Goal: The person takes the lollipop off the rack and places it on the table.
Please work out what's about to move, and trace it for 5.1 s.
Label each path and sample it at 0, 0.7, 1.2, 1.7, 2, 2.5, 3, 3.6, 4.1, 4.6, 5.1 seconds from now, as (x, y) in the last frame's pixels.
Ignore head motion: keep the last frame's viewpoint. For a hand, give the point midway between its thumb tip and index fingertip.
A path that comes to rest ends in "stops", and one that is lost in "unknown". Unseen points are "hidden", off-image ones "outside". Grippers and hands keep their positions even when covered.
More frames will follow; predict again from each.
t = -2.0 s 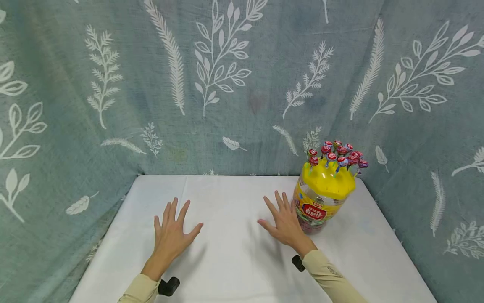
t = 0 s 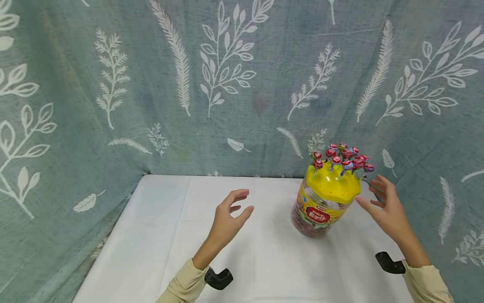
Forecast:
red lollipop with green stick: (318, 165) (318, 165) (318, 165) (318, 165) (318, 166) (320, 163) (309, 155) (281, 157) (254, 160) (227, 167) (213, 181)
left hand: (242, 198) (274, 188) (291, 180) (304, 172) (307, 171) (307, 166) (298, 158) (273, 160) (245, 162) (220, 169) (206, 183)
right hand: (358, 185) (344, 178) stops

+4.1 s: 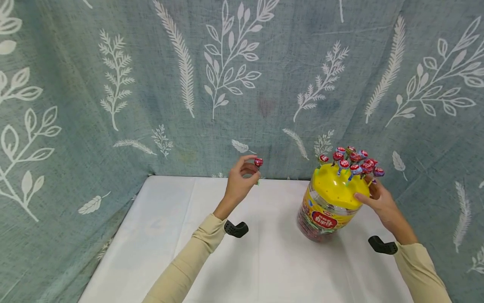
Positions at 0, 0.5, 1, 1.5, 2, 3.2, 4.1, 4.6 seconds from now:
red lollipop with green stick: (258, 162) (231, 170) (218, 183) (203, 193) (200, 199) (207, 205) stops
left hand: (249, 165) (223, 171) (209, 185) (195, 194) (190, 201) (191, 197) (219, 182) (236, 178)

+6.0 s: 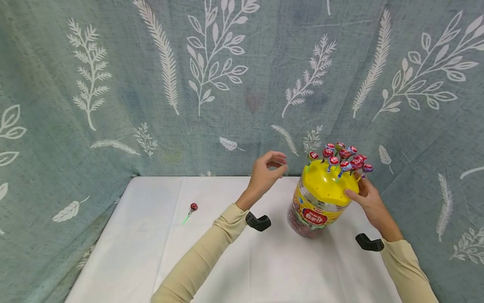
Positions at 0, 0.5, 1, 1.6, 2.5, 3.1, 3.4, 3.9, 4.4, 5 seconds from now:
green lollipop with green stick: (313, 156) (313, 156) (313, 156) (312, 154) (297, 153) (274, 162) (260, 172) (237, 181) (223, 189) (207, 200)
left hand: (277, 162) (290, 159) (301, 160) (300, 156) (288, 158) (265, 166) (251, 174) (229, 184) (215, 191) (198, 202)

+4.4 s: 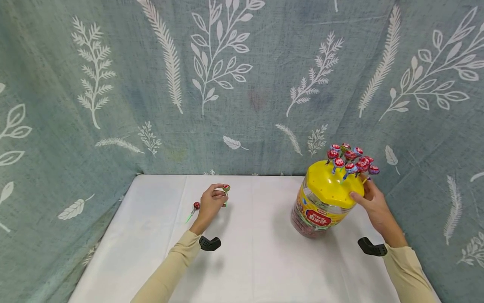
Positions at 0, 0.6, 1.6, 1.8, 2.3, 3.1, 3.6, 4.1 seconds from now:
green lollipop with green stick: (226, 189) (210, 199) (208, 205) (208, 205) hidden hidden (208, 207) (208, 207)
left hand: (218, 191) (201, 201) (198, 207) (198, 205) (203, 195) (229, 176) (248, 169) (269, 165)

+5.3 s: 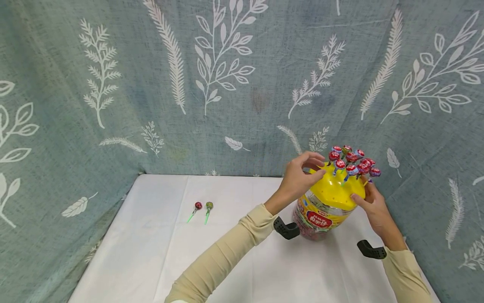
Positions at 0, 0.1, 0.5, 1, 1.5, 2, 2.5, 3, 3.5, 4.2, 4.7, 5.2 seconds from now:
blue lollipop with yellow stick: (340, 164) (340, 164) (340, 164) (341, 163) (333, 158) (313, 160) (295, 167) (276, 173) (259, 178) (236, 190) (227, 193) (223, 200)
left hand: (315, 165) (318, 166) (327, 168) (328, 164) (321, 161) (303, 163) (285, 169) (268, 174) (251, 181) (228, 191) (221, 195) (216, 201)

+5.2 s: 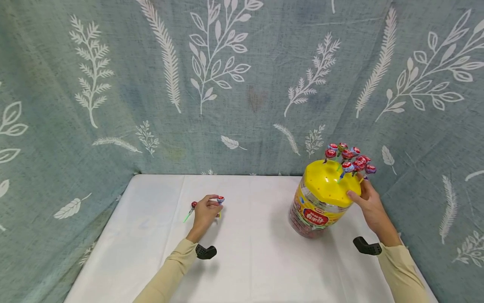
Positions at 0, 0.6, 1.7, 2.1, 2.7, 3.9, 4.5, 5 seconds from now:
left hand: (213, 201) (211, 206) (213, 196) (222, 190) (244, 179) (301, 168) (331, 169) (337, 169)

